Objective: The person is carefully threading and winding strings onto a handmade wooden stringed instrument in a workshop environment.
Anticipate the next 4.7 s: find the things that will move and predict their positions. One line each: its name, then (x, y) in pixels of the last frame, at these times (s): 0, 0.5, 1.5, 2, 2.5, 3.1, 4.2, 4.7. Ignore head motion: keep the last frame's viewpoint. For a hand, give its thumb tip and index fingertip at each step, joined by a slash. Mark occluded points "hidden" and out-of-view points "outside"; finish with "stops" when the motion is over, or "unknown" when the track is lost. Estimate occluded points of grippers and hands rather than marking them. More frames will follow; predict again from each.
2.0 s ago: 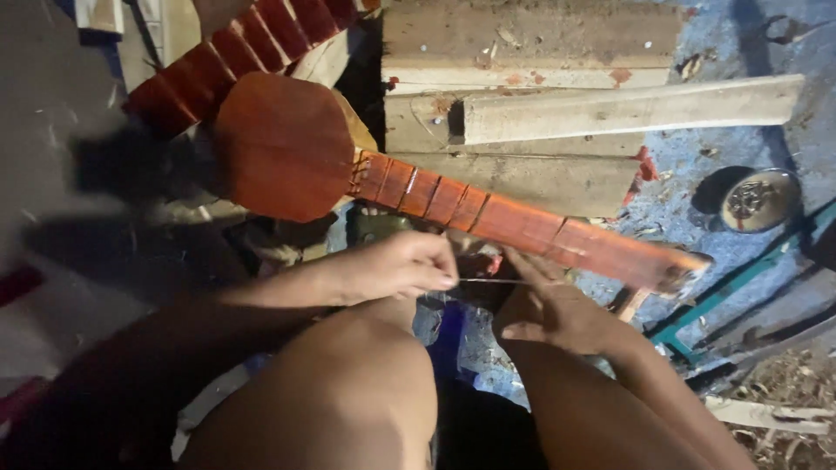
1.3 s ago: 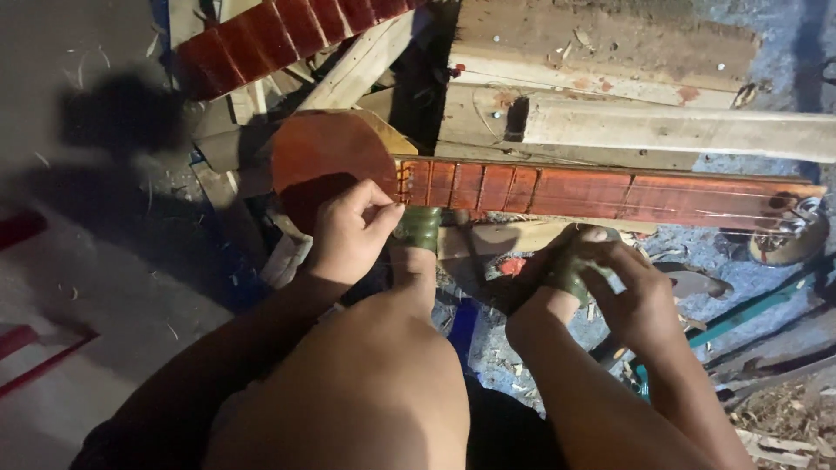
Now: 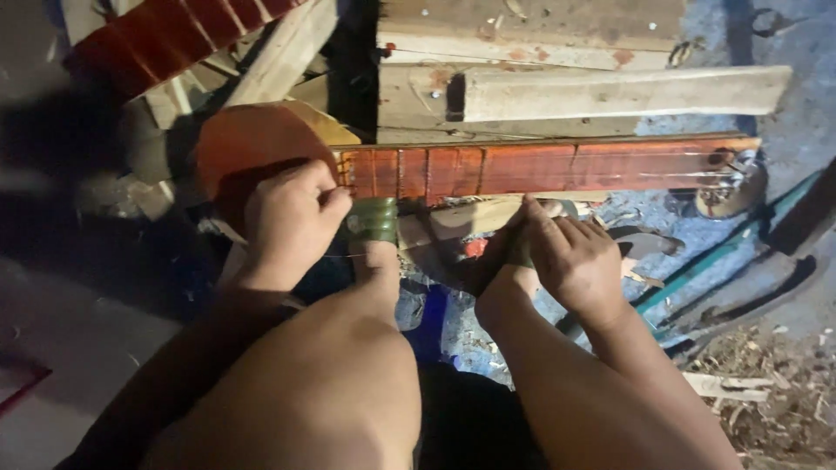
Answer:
thin metal string: (441, 200) (463, 198) (503, 202) (496, 210) (483, 203) (476, 198) (526, 201) (545, 191)
left hand: (342, 189)/(326, 199) (338, 202)/(327, 212) (340, 204)/(326, 222) (345, 211)/(325, 224) (338, 190)/(311, 202) (345, 186)/(315, 200) (311, 195)/(283, 215) (280, 174)/(285, 201)
right hand: (540, 230)/(530, 208) (565, 219)/(570, 186) (654, 202)/(655, 195) (633, 203)/(630, 203) (617, 203)/(632, 185) (625, 211)/(611, 190) (736, 219)/(754, 209) (715, 199)/(742, 197)

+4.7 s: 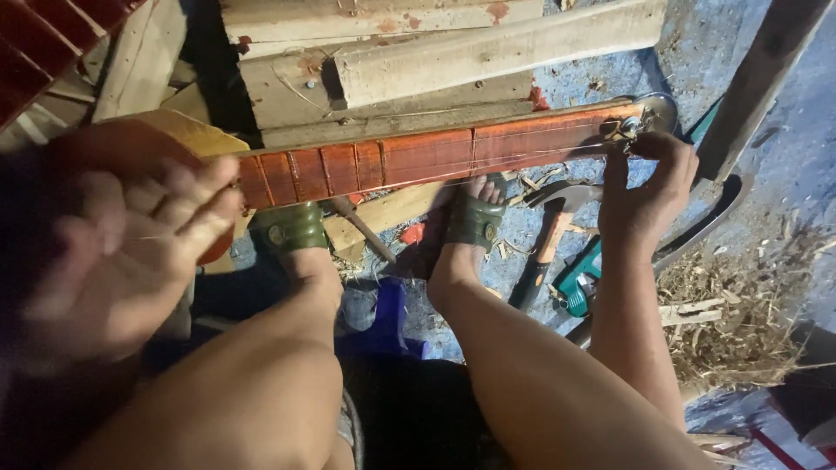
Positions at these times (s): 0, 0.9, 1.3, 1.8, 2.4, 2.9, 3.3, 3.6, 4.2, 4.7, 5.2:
thin metal string: (431, 176) (445, 130) (453, 148) (440, 188) (410, 193) (387, 200) (377, 201) (380, 204) (380, 202) (386, 203) (391, 206)
left hand: (86, 226)/(111, 252) (309, 139)/(295, 63) (306, 154)/(255, 164) (318, 231)/(277, 238) (267, 220)/(239, 234) (225, 220)/(199, 231) (228, 223)/(210, 232) (224, 216)/(209, 226) (203, 191)/(202, 202) (194, 189)/(199, 205) (221, 204)/(226, 211)
right hand: (618, 147)/(639, 141) (617, 152)/(600, 154) (619, 148)/(601, 150) (611, 162)/(596, 156) (549, 175)/(539, 158) (534, 186)/(521, 166) (507, 188)/(503, 158) (518, 185)/(494, 172) stops

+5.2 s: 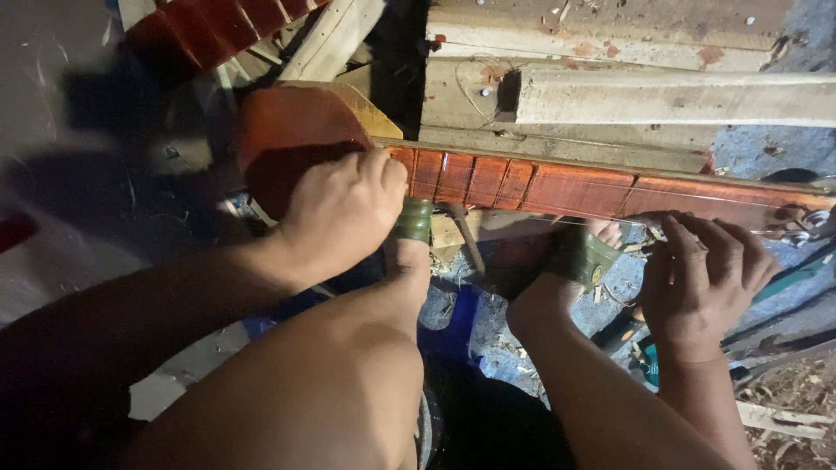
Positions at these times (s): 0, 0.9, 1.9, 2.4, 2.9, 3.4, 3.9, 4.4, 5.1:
orange wooden stringed instrument with round body: (504, 183) (498, 199) (514, 186) stops
thin metal string: (542, 218) (529, 232) (547, 218) (541, 217) (546, 218) (541, 220) (537, 220) (541, 219) (555, 224)
left hand: (379, 174)/(382, 181) (386, 223)/(373, 231) (412, 205)/(382, 216) (385, 211)/(386, 209) (386, 216)/(396, 214) (388, 206)/(382, 208) (385, 198)/(377, 196) (371, 184)/(361, 180) (394, 73)/(354, 98)
right hand: (679, 230)/(662, 217) (675, 228)/(662, 221) (708, 221)/(703, 201) (687, 207)/(695, 200) (693, 205)/(700, 195) (703, 202)/(695, 208) (699, 208)/(692, 208) (690, 206)/(697, 203) (720, 226)/(696, 210)

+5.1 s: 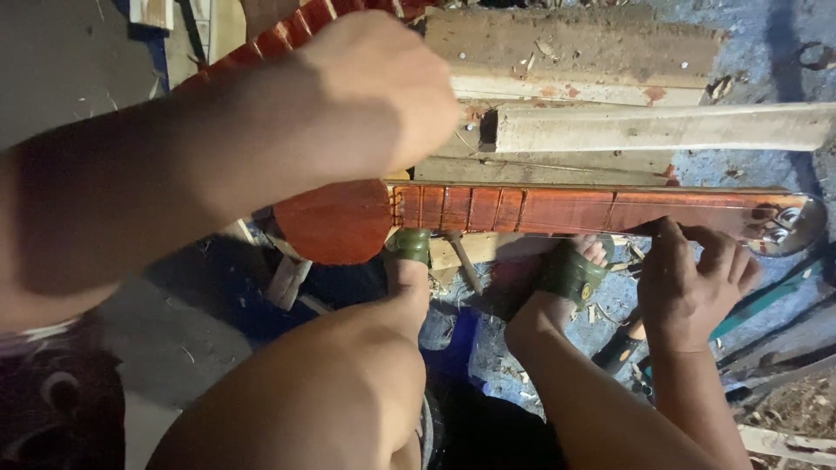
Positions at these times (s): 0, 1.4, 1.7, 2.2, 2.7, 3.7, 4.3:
thin metal string: (536, 235) (604, 241) (687, 232) (690, 247) (654, 259) (535, 245) (535, 255)
left hand: (398, 116)/(367, 134) (765, 225)/(762, 236) (833, 187)/(835, 184) (657, 255)/(654, 250) (605, 241)/(607, 240) (434, 215)/(433, 209) (452, 211)/(447, 200)
right hand: (685, 238)/(661, 224) (643, 247)/(623, 240) (724, 248)/(703, 238) (730, 245)/(707, 241) (735, 271)/(700, 274) (606, 266)/(629, 282) (598, 277)/(619, 290)

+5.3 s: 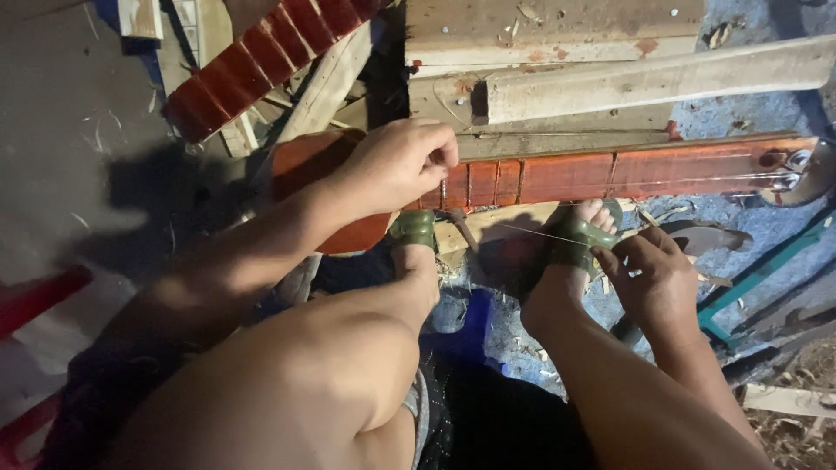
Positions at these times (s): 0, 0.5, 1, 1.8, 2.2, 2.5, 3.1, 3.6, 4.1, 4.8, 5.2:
orange wooden stringed instrument with round body: (498, 181) (498, 181) (498, 181) (498, 181) (489, 178) (487, 176) (513, 131) (629, 78) (594, 119) (572, 148) (568, 139)
thin metal string: (529, 231) (529, 234) (521, 245) (523, 255) (504, 228) (508, 231) (517, 237) (664, 119) (650, 115) hidden hidden
left hand: (441, 165)/(448, 166) (411, 236)/(442, 224) (412, 240)/(435, 222) (456, 215)/(474, 219) (456, 225)/(473, 229) (453, 228)/(470, 232) (503, 230)/(504, 229) (644, 129)/(629, 135) (622, 117)/(584, 134) (777, 70)/(749, 91) (703, 135)/(681, 151)
right hand: (599, 249)/(618, 262) (600, 254)/(619, 267) (581, 270)/(601, 287) (567, 287)/(561, 268) (585, 247)/(591, 200) (550, 227)/(548, 201) (600, 253)/(626, 224) (666, 247)/(734, 216) (656, 250)/(720, 215) stops

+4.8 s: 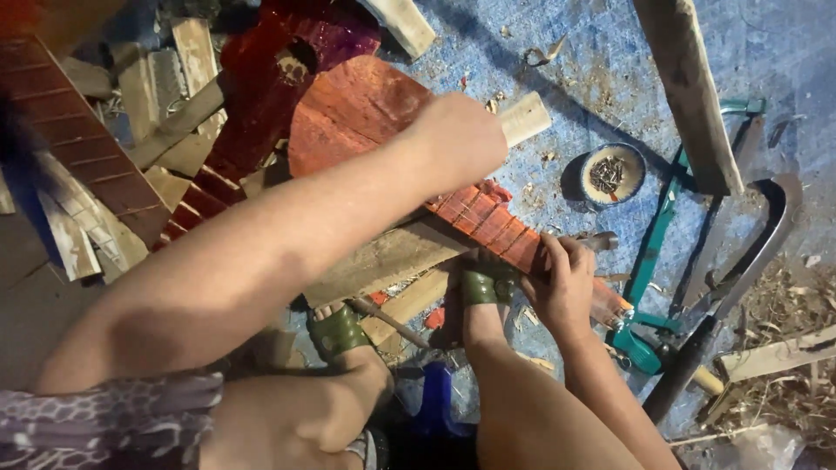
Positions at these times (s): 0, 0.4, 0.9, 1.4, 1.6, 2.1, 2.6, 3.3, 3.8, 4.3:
thin metal string: hidden hidden (428, 207) (412, 198) (421, 174) hidden hidden (420, 206) hidden hidden
left hand: (477, 148)/(470, 166) (474, 197)/(470, 212) (420, 240)/(412, 244) (396, 198)/(381, 206) (401, 170)/(386, 180) (466, 154)/(456, 149) (463, 206)/(457, 214) (400, 211)/(386, 219) (451, 146)/(441, 164) (471, 199)/(463, 211)

